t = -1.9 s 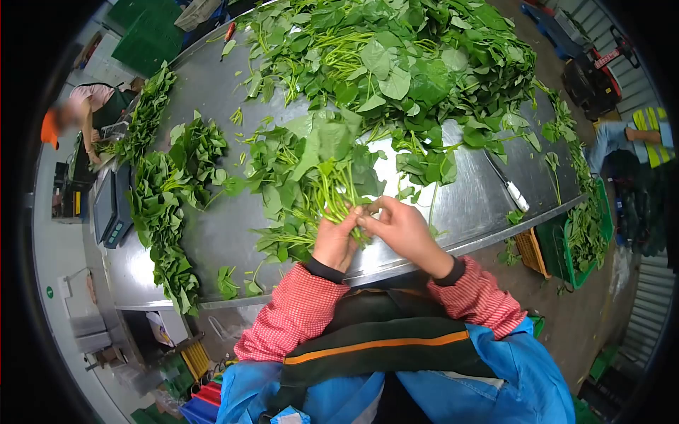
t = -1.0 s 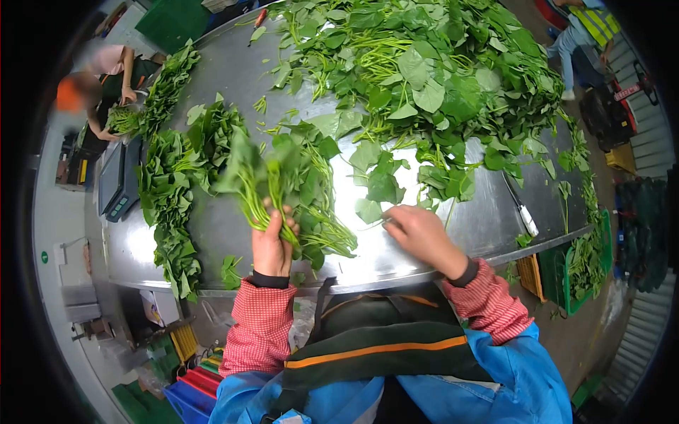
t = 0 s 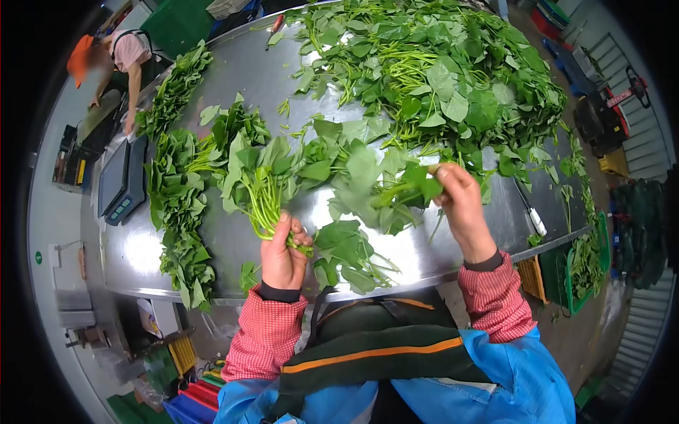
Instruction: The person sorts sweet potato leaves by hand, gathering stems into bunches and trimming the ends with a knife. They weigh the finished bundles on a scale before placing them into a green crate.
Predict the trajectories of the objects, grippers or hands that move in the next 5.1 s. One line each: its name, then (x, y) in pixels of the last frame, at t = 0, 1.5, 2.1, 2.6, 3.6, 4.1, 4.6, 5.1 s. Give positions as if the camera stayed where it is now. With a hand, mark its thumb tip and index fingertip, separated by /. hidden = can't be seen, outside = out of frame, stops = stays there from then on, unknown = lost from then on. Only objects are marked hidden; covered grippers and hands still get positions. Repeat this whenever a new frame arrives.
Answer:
bunch of sweet potato leaves with aligned stems: (263, 193) (275, 214) (276, 212) (325, 203) (266, 212) (331, 208) (318, 208) (281, 225)
small cluster of sweet potato stems: (384, 191) (337, 169) (375, 164) (359, 189) hidden hidden hidden hidden
left hand: (284, 215)/(287, 220) (297, 228)/(301, 227) (302, 225)/(307, 227) (355, 223)/(356, 218) (290, 223)/(299, 226) (360, 226)/(365, 224) (343, 219)/(351, 214) (302, 231)/(309, 232)
right hand: (440, 171)/(431, 175) (377, 195)/(386, 196) (408, 200)/(403, 216) (375, 217)/(378, 230) (396, 177)/(398, 182) (374, 232)/(378, 234) (376, 226)/(371, 238) (420, 225)/(425, 219)

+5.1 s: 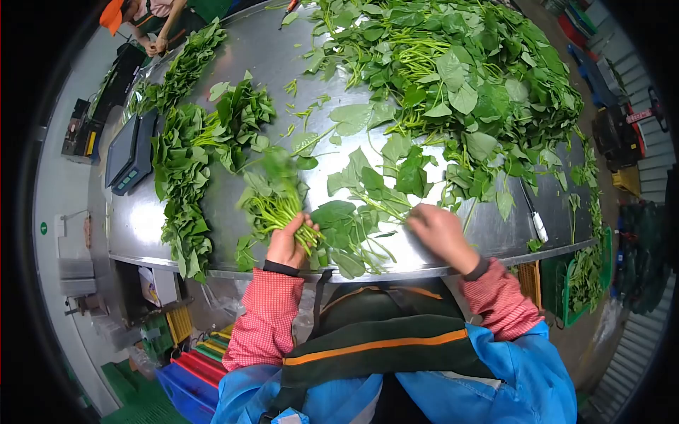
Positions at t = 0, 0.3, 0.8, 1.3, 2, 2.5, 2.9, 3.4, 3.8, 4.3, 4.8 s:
bunch of sweet potato leaves with aligned stems: (276, 204) (278, 204) (292, 189) (258, 193) (277, 201) (243, 195) (274, 194) (286, 199) (278, 191) (285, 193) (248, 199)
left hand: (296, 211)/(303, 212) (300, 211)/(308, 211) (336, 199)/(335, 196) (303, 190)/(307, 190) (303, 214)/(311, 207) (271, 202)/(279, 206) (312, 205)/(313, 206) (305, 209)/(316, 214) (313, 204)/(317, 209) (327, 194)/(327, 194) (288, 194)/(288, 195)
right hand: (414, 215)/(421, 210) (397, 208)/(402, 208) (368, 218)/(372, 214) (417, 228)/(428, 226) (368, 259)/(381, 257) (434, 182)/(429, 191) (398, 213)/(397, 209) (414, 155)/(414, 151) (410, 158)/(411, 152) (380, 212)/(376, 199) (435, 229)/(428, 220)

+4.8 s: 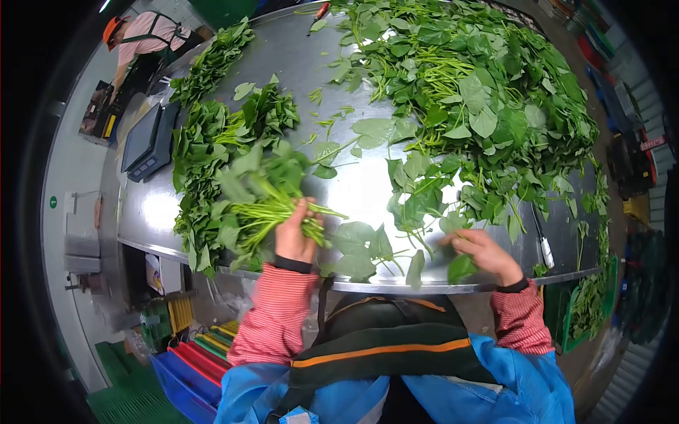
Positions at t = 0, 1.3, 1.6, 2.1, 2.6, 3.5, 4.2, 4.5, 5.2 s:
bunch of sweet potato leaves with aligned stems: (267, 201) (381, 224) (376, 231) (276, 68) (262, 89) (266, 95) stops
large loose handful of sweet potato leaves: hidden hidden hidden hidden hidden (555, 72) (564, 65) (541, 53) (538, 53)
left hand: (307, 202)/(307, 202) (351, 306)/(358, 303) (305, 281)/(314, 282) (273, 196)/(259, 173) (288, 200)/(279, 175) (359, 217)/(353, 205) (357, 207)/(353, 206) stops
right hand: (446, 248)/(440, 239) (355, 317)/(304, 282) (320, 266)/(296, 239) (223, 85)/(217, 67) (216, 112)/(213, 96) (531, 46)/(553, 46) (571, 57)/(568, 55) (531, 45)/(548, 48) (556, 61)/(558, 61)

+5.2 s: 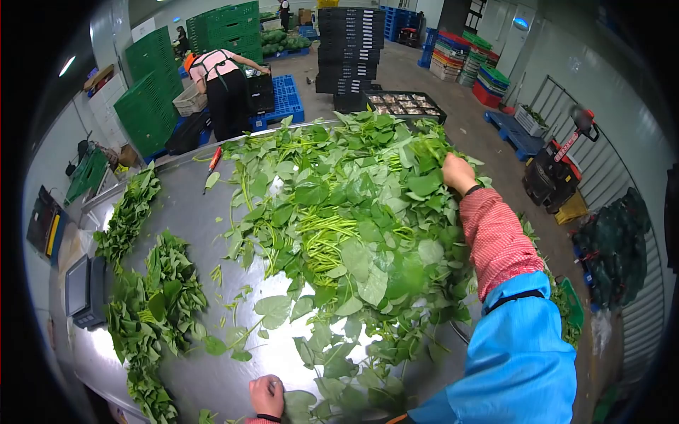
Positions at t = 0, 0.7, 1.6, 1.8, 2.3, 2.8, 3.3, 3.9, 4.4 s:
large loose handful of sweet potato leaves: (426, 164) (465, 166) (520, 179) (534, 194) (342, 363) (329, 381) (335, 376) (374, 379) (367, 412)
left hand: (277, 384)/(276, 383) (304, 366)/(302, 362) (340, 355)/(337, 346) (379, 345)/(362, 302) (332, 364)/(323, 342) (318, 386)/(305, 363) (316, 381)/(313, 362) (274, 383)/(262, 361) (373, 420)/(371, 371)
right hand: (447, 167)/(450, 163) (472, 158)/(474, 160) (549, 185)/(540, 176) (561, 197)/(548, 187) (345, 383)/(342, 359) (330, 392)/(331, 343) (351, 359)/(350, 346) (401, 348)/(397, 334) (366, 392)/(368, 375)

